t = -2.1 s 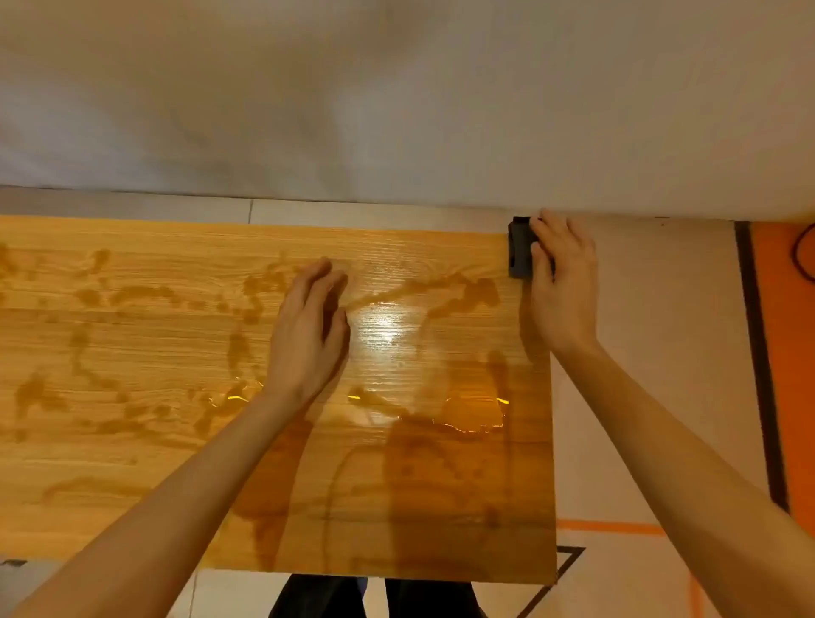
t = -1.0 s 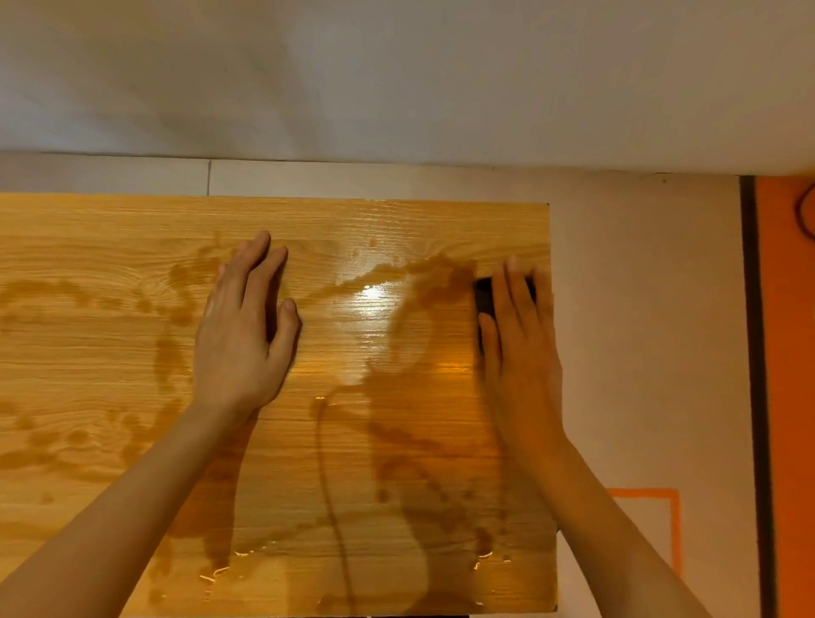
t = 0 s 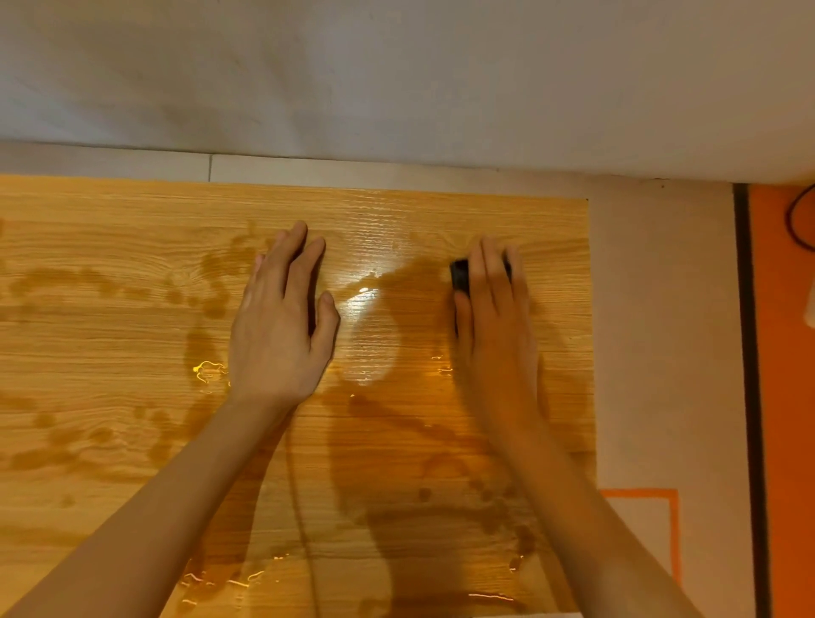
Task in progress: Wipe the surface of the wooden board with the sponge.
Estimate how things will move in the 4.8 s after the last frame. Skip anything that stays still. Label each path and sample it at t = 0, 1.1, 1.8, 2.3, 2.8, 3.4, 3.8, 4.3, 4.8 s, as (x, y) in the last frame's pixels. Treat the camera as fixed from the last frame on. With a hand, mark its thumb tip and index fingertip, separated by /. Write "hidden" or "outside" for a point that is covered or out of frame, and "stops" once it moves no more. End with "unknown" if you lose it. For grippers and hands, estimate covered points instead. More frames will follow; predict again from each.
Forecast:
dark gray sponge: (476, 284) (396, 308) (350, 229) (411, 286) (412, 317) (505, 345) (346, 355) (429, 388) (559, 433)
left hand: (323, 288)/(310, 236) (314, 288)/(302, 236) (251, 322)/(234, 268) (253, 324)/(234, 271) (252, 325)/(236, 273) (251, 324)/(234, 273) (249, 326)/(232, 272) (252, 326)/(232, 275) (253, 410)/(237, 355)
right hand: (466, 281)/(487, 234) (383, 319)/(390, 273) (350, 235)/(356, 185) (405, 295)/(423, 250) (408, 330)/(422, 282) (502, 356)/(524, 312) (359, 380)/(360, 317) (409, 402)/(443, 354) (550, 439)/(589, 401)

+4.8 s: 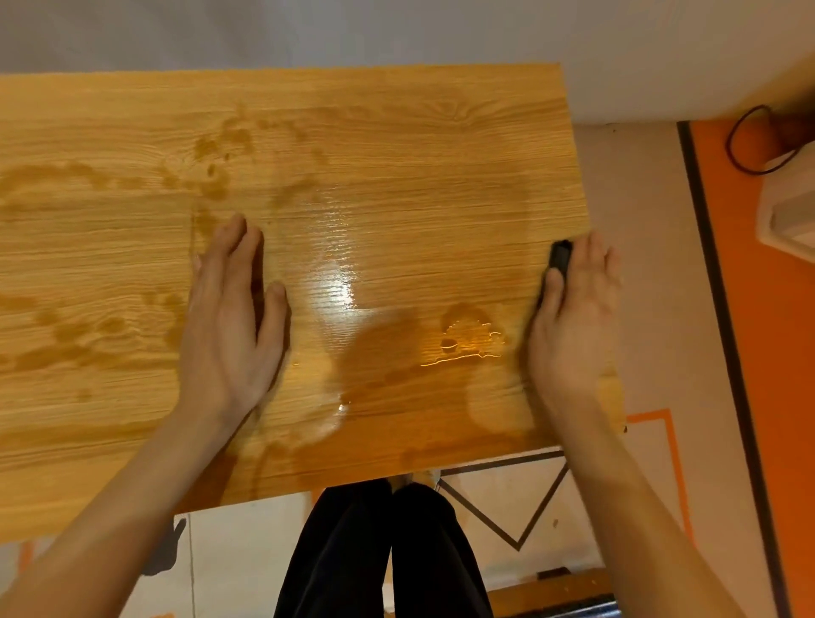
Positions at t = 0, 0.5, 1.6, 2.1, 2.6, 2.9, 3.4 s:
dark gray sponge: (568, 264) (510, 284) (355, 413) (416, 399) (473, 393) (493, 307) (549, 298)
left hand: (270, 283)/(246, 232) (276, 301)/(249, 252) (275, 301)/(249, 252) (277, 301)/(250, 251) (279, 299)/(249, 248) (283, 350)/(255, 296) (283, 347)/(253, 293)
right hand: (561, 267)/(591, 228) (507, 303)/(516, 258) (360, 438)/(344, 386) (429, 424)/(411, 379) (476, 408)/(465, 365) (496, 314)/(497, 272) (551, 306)/(553, 263)

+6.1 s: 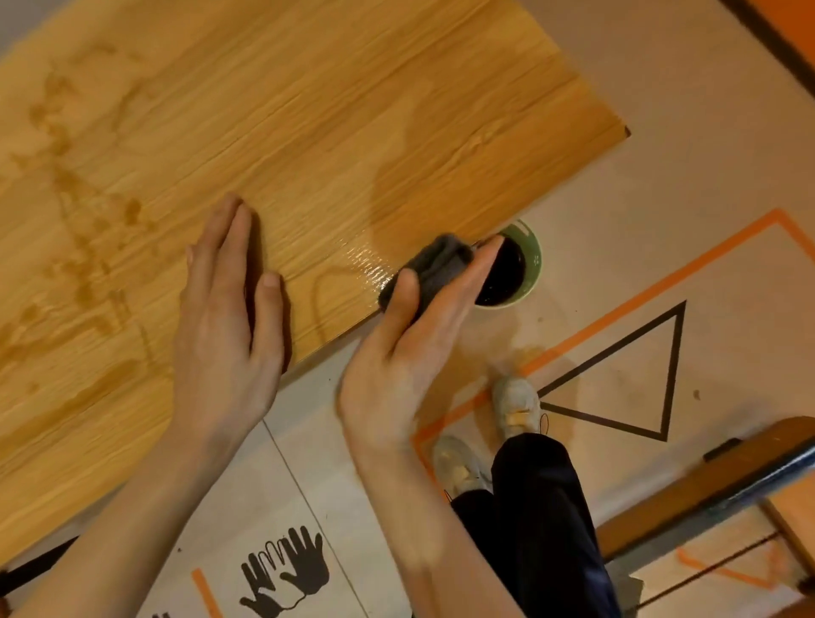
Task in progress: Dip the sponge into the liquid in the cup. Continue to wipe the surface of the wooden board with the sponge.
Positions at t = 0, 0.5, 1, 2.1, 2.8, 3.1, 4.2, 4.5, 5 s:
dark gray sponge: hidden hidden (513, 231) outside outside outside outside outside outside

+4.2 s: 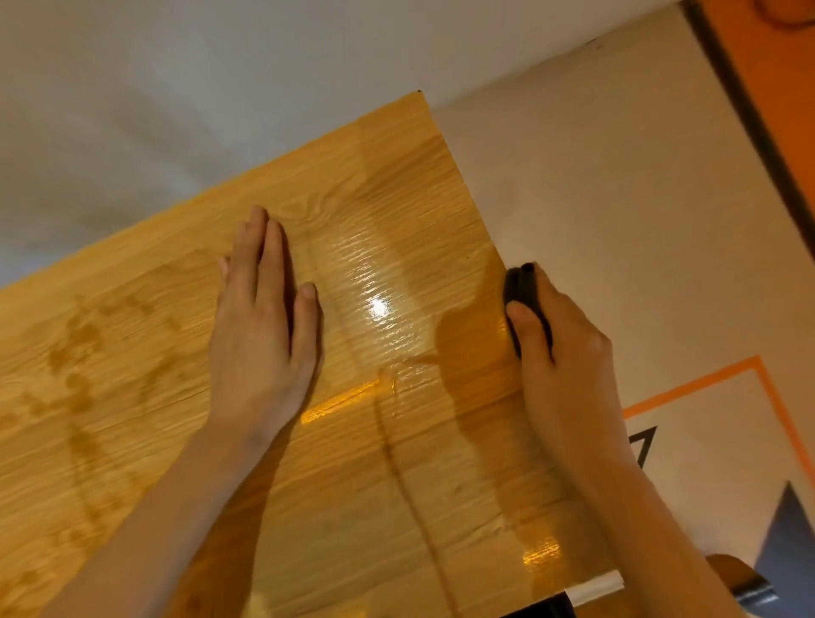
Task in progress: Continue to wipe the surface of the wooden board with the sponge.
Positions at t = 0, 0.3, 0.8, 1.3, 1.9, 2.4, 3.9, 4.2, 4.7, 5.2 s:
dark gray sponge: (523, 301) (438, 112) (353, 117) (218, 179) (75, 246) (207, 214) (414, 450) (305, 503) (212, 580) (254, 615)
left hand: (301, 281)/(263, 225) (305, 284)/(270, 227) (242, 300)/(203, 240) (129, 342)/(83, 292) (125, 341)/(88, 291) (140, 423)/(94, 366) (167, 504)/(118, 453) (166, 502)/(118, 454) outside/(12, 595) outside
right hand: (514, 301)/(508, 272) (435, 108)/(420, 126) (335, 87)/(367, 131) (89, 204)/(135, 211) (77, 252)/(86, 240) (199, 208)/(184, 169) (407, 495)/(414, 429) (331, 541)/(307, 492) (204, 615)/(219, 557) outside/(264, 583)

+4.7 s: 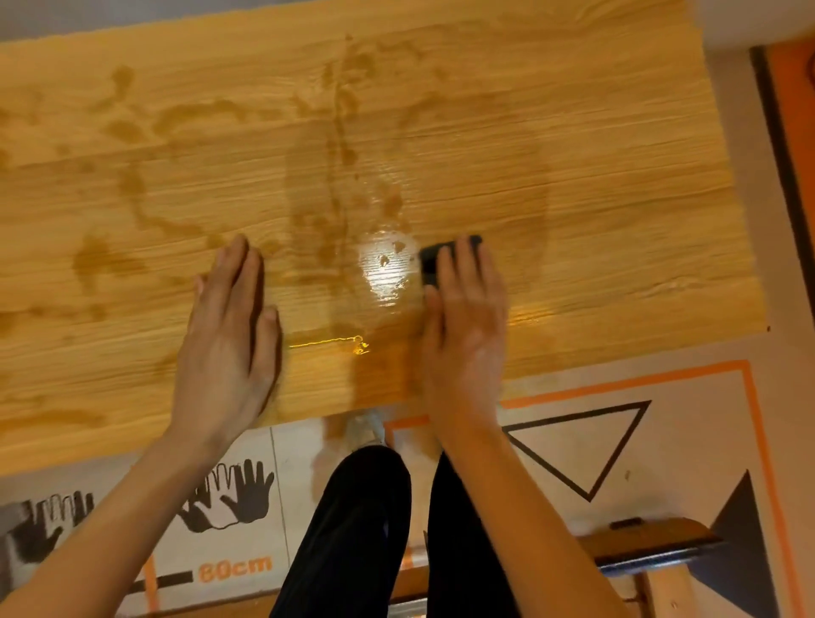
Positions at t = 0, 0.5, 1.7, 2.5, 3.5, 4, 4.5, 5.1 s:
dark gray sponge: (448, 262) (489, 287) (526, 327) (492, 357) (239, 393) (273, 376) (254, 382) (310, 366)
left hand: (266, 303)/(248, 251) (198, 336)/(178, 282) (193, 336)/(174, 281) (192, 335)/(167, 280) (186, 336)/(167, 284) (160, 297)/(140, 243) (167, 302)/(145, 246) (170, 298)/(149, 245)
right hand: (438, 287)/(453, 249) (483, 304)/(507, 260) (528, 341)/(535, 306) (503, 389)/(495, 346) (246, 425)/(236, 384) (268, 403)/(273, 354) (252, 413)/(255, 362) (315, 397)/(301, 351)

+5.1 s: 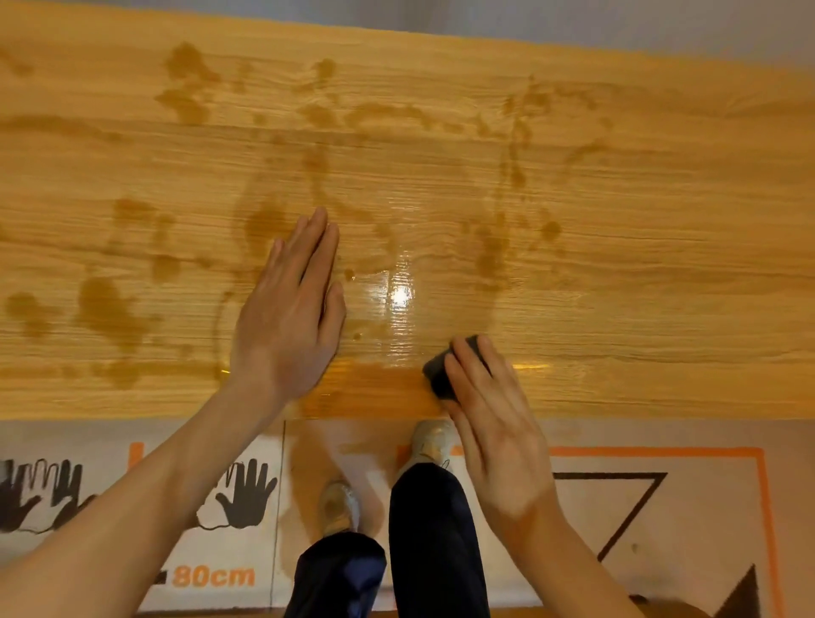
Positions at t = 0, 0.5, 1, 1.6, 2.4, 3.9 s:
dark gray sponge: (455, 367) (487, 361) (524, 338) (560, 316) (413, 208) (566, 152)
left hand: (336, 276)/(324, 222) (335, 279)/(327, 225) (337, 279)/(327, 223) (340, 245)/(333, 187) (354, 174)/(350, 127) (361, 163)/(354, 113)
right hand: (453, 400)/(450, 351) (488, 407)/(485, 347) (519, 383)/(523, 322) (558, 345)/(559, 307) (416, 237)/(408, 197) (556, 157)/(572, 132)

